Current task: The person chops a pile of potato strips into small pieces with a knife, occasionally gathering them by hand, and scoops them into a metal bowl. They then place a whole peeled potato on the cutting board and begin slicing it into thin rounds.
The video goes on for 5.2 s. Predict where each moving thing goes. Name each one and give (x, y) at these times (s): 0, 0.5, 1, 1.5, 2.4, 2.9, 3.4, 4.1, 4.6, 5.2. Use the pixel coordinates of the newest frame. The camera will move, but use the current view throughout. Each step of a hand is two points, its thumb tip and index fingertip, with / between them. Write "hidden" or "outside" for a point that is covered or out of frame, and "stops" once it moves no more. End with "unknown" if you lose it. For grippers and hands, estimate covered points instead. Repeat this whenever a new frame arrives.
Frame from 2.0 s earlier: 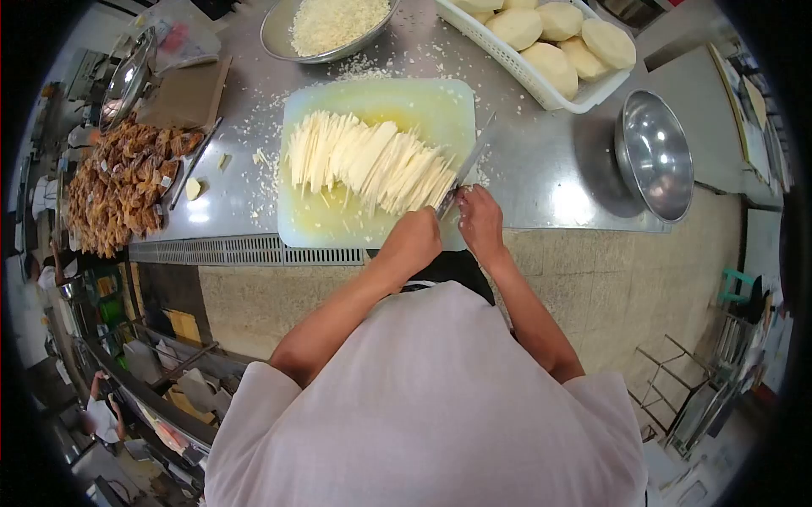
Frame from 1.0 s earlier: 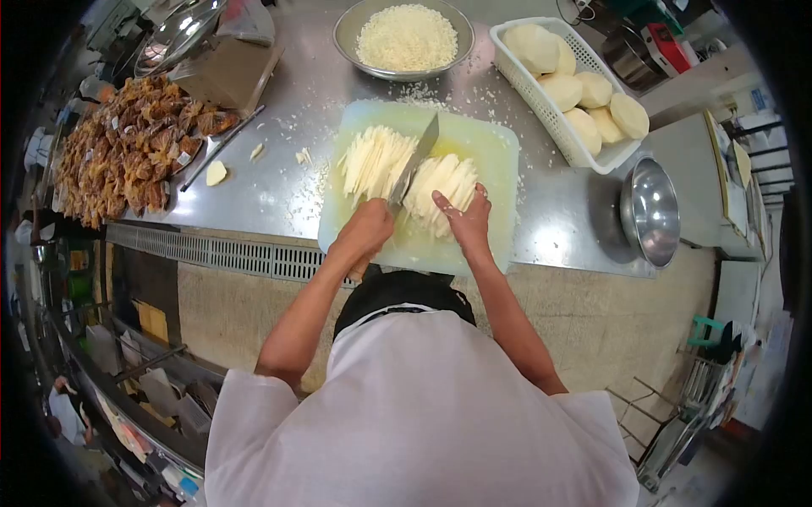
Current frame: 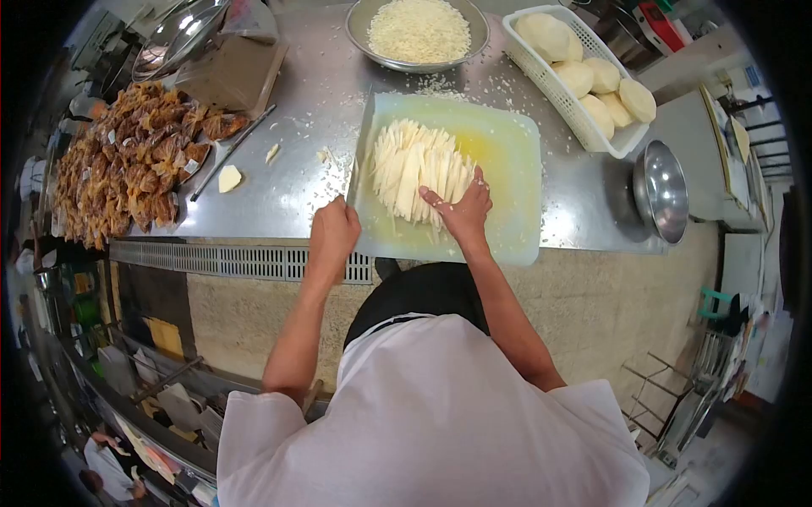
cleaver with wooden handle: (357, 162) (392, 172) (429, 199) (438, 192) (445, 106) (469, 140) (456, 156) (448, 203) (448, 196) (367, 153)
pile of potato strips: (422, 171) (430, 170) (458, 176) (465, 176) (475, 168) (462, 174) (490, 167) (467, 166) (469, 162) (458, 175)
left hand: (348, 203)/(346, 208) (399, 224)/(396, 233) (472, 236)/(471, 241) (495, 225)/(481, 233) (425, 111)/(422, 106) (420, 126)/(421, 121) (411, 134)/(420, 127) (397, 191)/(394, 183) (397, 180)/(390, 174) (341, 197)/(339, 198)
right hand: (422, 191)/(481, 166) (414, 183)/(464, 147) (456, 186)/(470, 137) (457, 159)/(456, 126) (464, 238)/(508, 179) (447, 214)/(473, 180) (453, 175)/(476, 122) (514, 168)/(509, 149) (529, 146)/(521, 132) (426, 130)/(430, 133)

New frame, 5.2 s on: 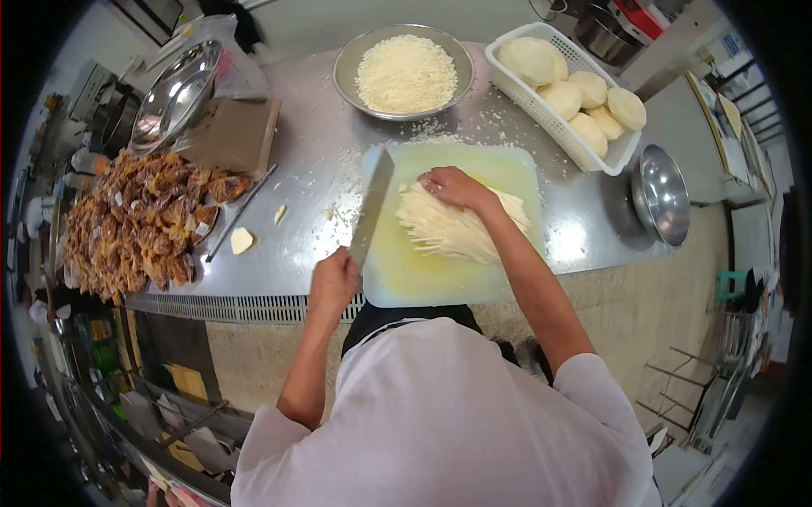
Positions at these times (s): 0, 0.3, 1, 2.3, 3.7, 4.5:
cleaver with wooden handle: (370, 212) (377, 211) (400, 201) (409, 196) (410, 189) (415, 192)
left hand: (351, 257)/(350, 257) (362, 262)/(358, 259) (382, 252)/(379, 254) (406, 243)/(400, 241) (384, 248)/(382, 233) (385, 243)/(382, 232)
right hand: (425, 182)/(428, 182) (423, 196)/(420, 182) (416, 200)/(413, 188) (421, 201)/(417, 190) (433, 199)/(431, 183) (435, 200)/(432, 184)

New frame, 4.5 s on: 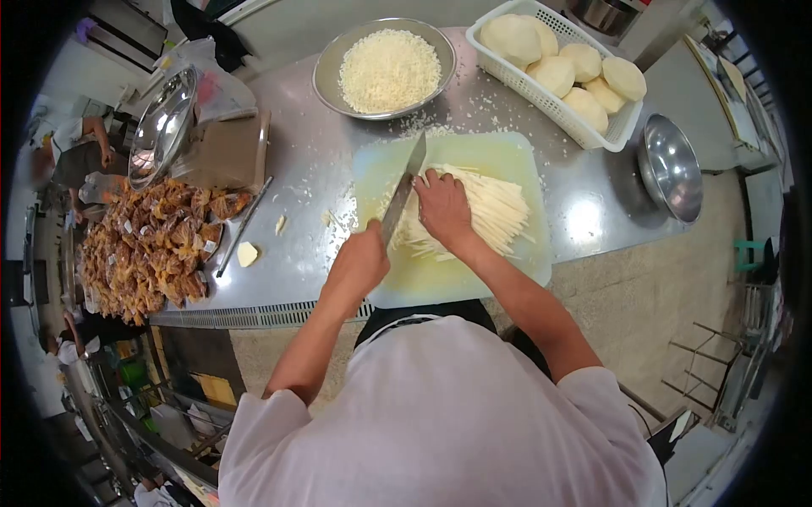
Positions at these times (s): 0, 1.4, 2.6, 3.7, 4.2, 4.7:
cleaver with wooden handle: (401, 193) (401, 194) (407, 218) (388, 205) (412, 179) (423, 181)
left hand: (376, 247)/(372, 236) (387, 255)/(382, 245) (410, 278)/(400, 272) (379, 259)/(373, 247) (390, 230)/(389, 209) (392, 232)/(393, 213)
right hand: (427, 196)/(423, 181) (428, 191)/(424, 178) (430, 220)/(419, 205) (452, 170)/(446, 167) (438, 191)/(436, 176) (440, 190)/(437, 178)

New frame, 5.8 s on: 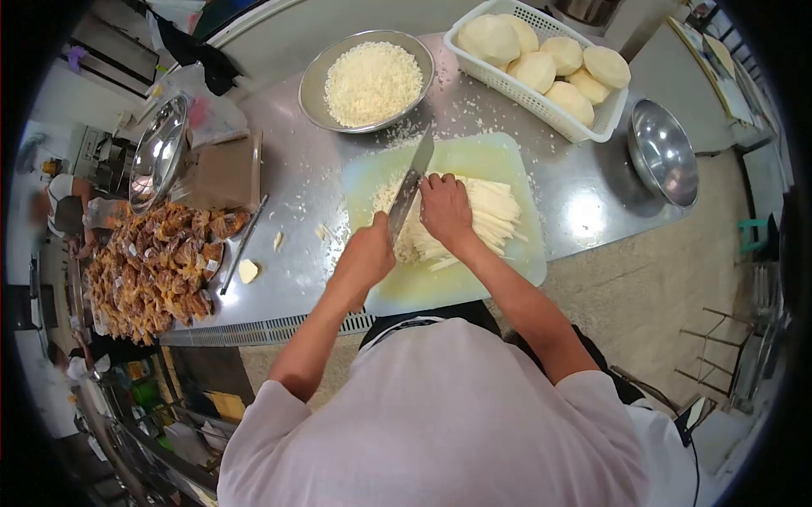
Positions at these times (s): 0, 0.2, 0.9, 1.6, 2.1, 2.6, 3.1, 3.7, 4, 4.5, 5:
cleaver with wooden handle: (409, 190) (418, 178) (394, 188) (403, 213) (411, 194) (411, 215) (406, 204) (388, 205) (397, 195) (422, 179) (430, 182)
left hand: (387, 238)/(384, 221) (398, 233)/(395, 218) (377, 244)/(373, 229) (392, 275)/(386, 261) (409, 254)/(401, 238) (418, 270)/(410, 261) (411, 252)/(401, 247) (385, 260)/(376, 245) (386, 258)/(379, 241) (396, 228)/(394, 211) (399, 237)/(400, 219)
right hand: (429, 196)/(427, 186) (429, 198)/(428, 189) (429, 195)/(429, 185) (427, 218)/(422, 205) (427, 217)/(421, 206) (428, 218)/(421, 205) (430, 216)/(424, 207) (448, 177)/(446, 174) (446, 183)/(443, 175) (444, 187)/(444, 175) (444, 192)/(444, 182)

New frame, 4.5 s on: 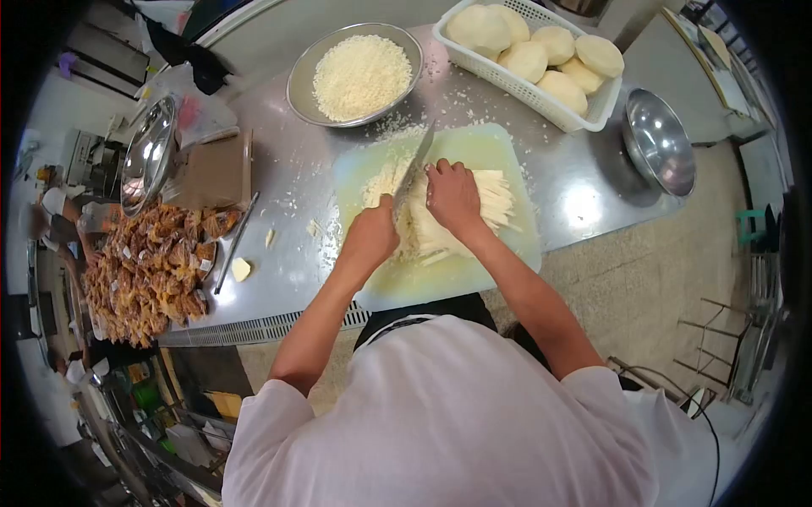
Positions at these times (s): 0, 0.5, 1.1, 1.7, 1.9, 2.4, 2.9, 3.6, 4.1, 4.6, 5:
cleaver with wooden handle: (411, 171) (420, 175) (419, 182) (419, 185) (412, 189) (402, 183) (414, 190) (418, 194) (415, 220) (417, 200) (406, 202)
left hand: (386, 222)/(384, 205) (390, 231)/(390, 213) (390, 233)/(389, 216) (392, 245)/(390, 227) (386, 250)/(382, 229) (381, 236)/(376, 217) (397, 259)/(392, 241) (415, 257)/(410, 245) (422, 276)/(409, 259) (427, 251)/(417, 242) (410, 257)/(398, 245)
right hand: (435, 179)/(434, 168) (434, 185)/(435, 174) (434, 181)/(436, 174) (434, 184)/(436, 175) (433, 182)/(435, 174) (438, 185)/(438, 176) (434, 213)/(429, 200) (432, 216)/(427, 201) (431, 211)/(423, 199) (434, 213)/(425, 202) (438, 211)/(430, 200)

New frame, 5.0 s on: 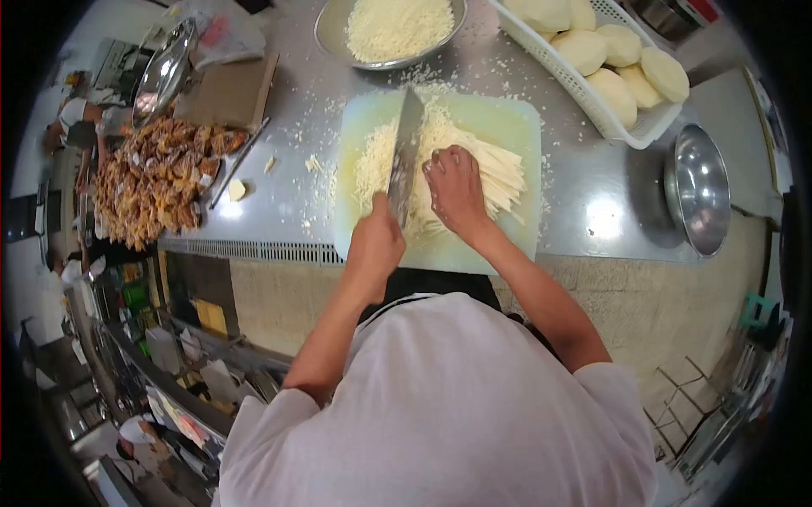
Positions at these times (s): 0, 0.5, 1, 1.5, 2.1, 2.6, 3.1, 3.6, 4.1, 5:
cleaver with wooden handle: (403, 160) (391, 150) (366, 147) (390, 141) (446, 129) (443, 142) (441, 144) (450, 142) (421, 136) (422, 168)
pile of potato strips: (477, 175) (477, 175) (464, 189) (467, 187) (473, 188) (473, 188) (473, 188) (473, 188) (463, 189) (479, 180)
left hand: (392, 218)/(384, 202) (371, 208)/(369, 190) (346, 198)/(345, 181) (353, 200)/(356, 179) (401, 179)/(406, 164) (393, 196)/(398, 176) (393, 194)/(397, 177) (412, 196)/(411, 180) (384, 194)/(384, 181) (391, 233)/(389, 216)
right hand: (436, 178)/(431, 164) (435, 249)/(429, 242) (461, 127)/(467, 115) (460, 146)/(462, 134) (455, 155)/(458, 143) (457, 151)/(461, 141) (456, 155)/(461, 145) (454, 155)/(461, 144) (472, 141)/(474, 133) (444, 180)/(441, 163)

